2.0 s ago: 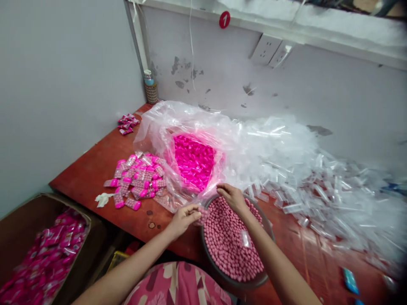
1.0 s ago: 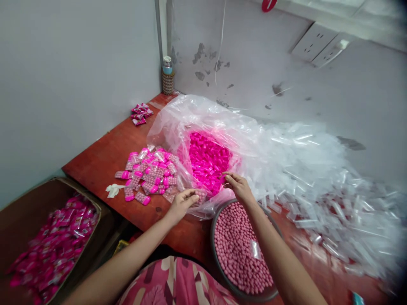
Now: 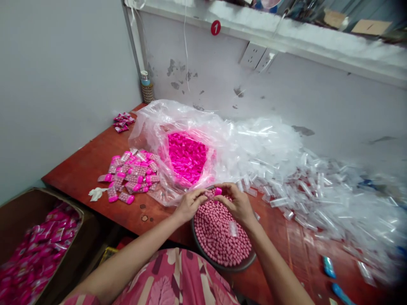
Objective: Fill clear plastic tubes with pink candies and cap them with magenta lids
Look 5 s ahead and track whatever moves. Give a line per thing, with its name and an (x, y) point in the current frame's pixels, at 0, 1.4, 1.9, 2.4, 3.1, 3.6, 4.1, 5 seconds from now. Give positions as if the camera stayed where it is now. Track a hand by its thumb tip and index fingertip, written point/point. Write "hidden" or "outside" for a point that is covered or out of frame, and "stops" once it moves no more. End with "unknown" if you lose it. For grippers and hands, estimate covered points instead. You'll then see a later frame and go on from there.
clear plastic tube: (211, 193) (204, 197) (195, 198) hidden hidden hidden hidden hidden
clear plastic tube: (208, 197) (212, 204) (203, 205) hidden hidden hidden hidden hidden
magenta lid: (218, 191) (211, 196) (200, 196) hidden hidden hidden hidden hidden
magenta lid: hidden (213, 200) (202, 200) hidden hidden hidden hidden hidden
clear plastic tube: (233, 229) (233, 229) (233, 228) (234, 226) (231, 222) (218, 213) (222, 211) (206, 199)
clear plastic tube: (236, 230) hidden hidden (236, 231) (236, 229) (230, 222) (224, 216) (208, 203)
left hand: (206, 196)/(211, 192) (205, 197)/(210, 193) (197, 195)/(201, 191) (161, 169)/(160, 162) (232, 225)/(234, 221) (204, 206)/(208, 202) (221, 211)/(226, 211) (203, 199)/(208, 196)
right hand: (217, 197)/(218, 186) (217, 194)/(210, 192) (203, 193)/(200, 191) (235, 229)/(239, 227) (232, 231)/(233, 218) (219, 214)/(216, 212) (224, 217)/(225, 210) (211, 204)/(208, 195)

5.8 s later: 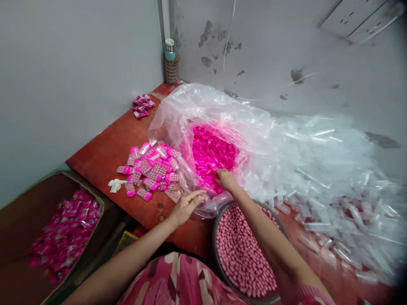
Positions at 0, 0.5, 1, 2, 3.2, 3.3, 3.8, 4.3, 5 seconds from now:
clear plastic tube: (203, 197) (210, 201) (217, 212) (232, 230) hidden hidden hidden hidden hidden
clear plastic tube: (202, 201) (207, 206) (215, 218) (265, 252) hidden hidden hidden hidden hidden
magenta lid: hidden hidden (225, 211) (244, 228) hidden hidden hidden hidden hidden
clear plastic tube: hidden hidden hidden hidden hidden hidden (302, 247) (250, 233) (267, 249)
clear plastic tube: hidden hidden hidden hidden hidden hidden (306, 254) (293, 256) (269, 259)
left hand: (201, 198)/(206, 192) (210, 205)/(214, 198) (221, 215)/(225, 208) (240, 232)/(243, 223) (207, 194)/(204, 181) (216, 206)/(212, 193) (241, 239)/(242, 232) (235, 243)/(238, 236) (263, 250)/(267, 246)
right hand: (215, 178)/(215, 175) (214, 179)/(212, 176) (229, 217)/(221, 203) (273, 244)/(262, 231) (302, 253)/(293, 239) (298, 251)/(290, 240) (303, 254)/(299, 243) (248, 234)/(243, 229) (278, 265)/(277, 248)

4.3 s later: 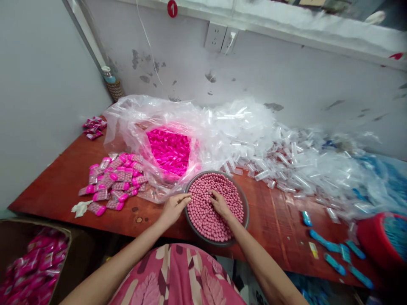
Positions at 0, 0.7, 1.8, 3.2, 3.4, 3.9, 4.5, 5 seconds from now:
clear plastic tube: (212, 196) (212, 194) (160, 176) (170, 190) (171, 193) (169, 192) (174, 203) (165, 185)
clear plastic tube: (238, 195) (215, 199) (159, 180) (169, 195) (173, 196) (187, 198) (184, 209) (166, 191)
magenta lid: hidden hidden hidden (176, 187) (177, 191) (175, 186) (179, 199) (169, 179)
magenta lid: hidden hidden hidden hidden hidden (186, 190) (183, 203) (171, 182)
left hand: (190, 198)/(193, 195) (210, 195)/(214, 192) (158, 177)/(163, 175) (172, 189)/(177, 184) (174, 193)/(180, 188) (169, 189)/(172, 182) (176, 201)/(181, 194) (165, 181)/(163, 175)
right hand: (210, 197)/(207, 196) (219, 199)/(216, 188) (178, 158)/(177, 159) (177, 190)/(178, 191) (178, 193)/(181, 195) (191, 190)/(187, 181) (181, 194)/(178, 196) (206, 179)/(197, 181)

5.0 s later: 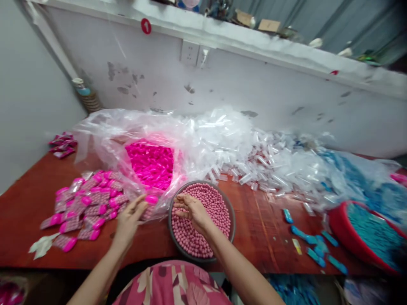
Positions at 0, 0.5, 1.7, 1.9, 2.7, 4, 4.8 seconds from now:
clear plastic tube: hidden (228, 176) (197, 209) (195, 210) (164, 214) (152, 189) (157, 205)
clear plastic tube: hidden hidden (201, 212) (199, 212) (162, 221) (152, 195) (157, 211)
magenta lid: hidden hidden hidden hidden hidden (163, 185) (162, 200)
left hand: (146, 202)/(144, 194) (131, 197)/(127, 193) (175, 219)/(178, 210) (192, 217)/(194, 205) (163, 216)/(168, 213) (150, 189)/(155, 183) (158, 208)/(163, 201)
right hand: (189, 195)/(180, 197) (228, 175)/(229, 176) (198, 213)/(197, 210) (200, 214)/(200, 209) (175, 181)/(172, 180) (163, 189)/(162, 184) (166, 205)/(163, 197)

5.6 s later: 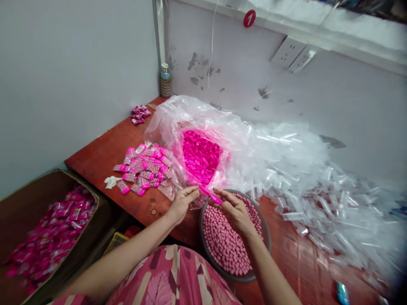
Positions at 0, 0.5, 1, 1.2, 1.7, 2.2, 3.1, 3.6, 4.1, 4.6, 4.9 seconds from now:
clear plastic tube: (216, 206) (207, 207) hidden hidden hidden hidden hidden hidden hidden hidden hidden
magenta lid: (205, 191) (204, 200) hidden hidden hidden hidden hidden hidden hidden hidden hidden
magenta lid: (216, 200) (206, 204) hidden hidden hidden hidden hidden hidden hidden hidden hidden
clear plastic tube: hidden hidden hidden hidden (276, 200) (248, 207) (231, 203) (233, 209) (235, 215) (232, 215) (218, 200)
clear plastic tube: hidden hidden hidden hidden hidden (272, 232) (265, 238) (233, 215) (238, 221) (234, 219) (216, 205)
clear plastic tube: hidden hidden hidden hidden hidden (237, 209) (236, 231) stops
left hand: (200, 192)/(204, 187) (198, 201)/(203, 197) (166, 160)/(162, 153) (180, 172)/(178, 167) (225, 196)/(225, 191) (243, 206)/(242, 203) (229, 201)/(229, 199) (225, 220)/(228, 214) (238, 216)/(242, 215) (233, 217)/(236, 218) (218, 203)/(221, 204)
right hand: (220, 203)/(215, 191) (206, 201)/(203, 195) (252, 189)/(247, 186) (267, 191)/(267, 190) (276, 198)/(273, 196) (275, 235)/(267, 231) (269, 243)/(263, 235) (233, 215)/(229, 216) (237, 221)/(237, 212) (239, 222)/(236, 219) (230, 193)/(228, 189)

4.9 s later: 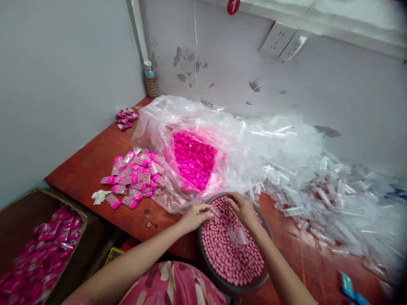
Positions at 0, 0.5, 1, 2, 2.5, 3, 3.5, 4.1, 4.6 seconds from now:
clear plastic tube: (214, 210) (184, 186) (189, 185) (194, 208) (181, 191) (181, 203) (156, 184) hidden hidden
clear plastic tube: (212, 215) (182, 190) (187, 191) (194, 197) (198, 200) (189, 209) (159, 189) hidden hidden
magenta lid: hidden hidden (195, 187) (200, 207) (187, 186) (185, 201) (159, 178) hidden hidden
magenta lid: hidden hidden (196, 197) (197, 194) (198, 192) (188, 204) (164, 183) hidden hidden
clear plastic tube: (233, 237) (233, 237) (233, 237) (233, 237) (233, 237) (233, 237) (233, 237) (236, 229) (237, 224)
clear plastic tube: (242, 236) (242, 236) (242, 236) (242, 236) (242, 236) (242, 236) (242, 236) (238, 233) (238, 228)
left hand: (214, 214)/(217, 213) (182, 187)/(185, 186) (189, 185)/(192, 184) (198, 210)/(202, 211) (182, 188)/(188, 188) (183, 202)/(188, 196) (160, 187)/(158, 180) (220, 231)/(224, 226) (214, 223)/(219, 218)
right hand: (227, 199)/(225, 195) (198, 167)/(200, 170) (197, 188)/(198, 188) (204, 215)/(198, 205) (202, 197)/(199, 186) (187, 197)/(183, 196) (213, 218)/(211, 211) (241, 231)/(241, 221) (238, 227)/(234, 227)

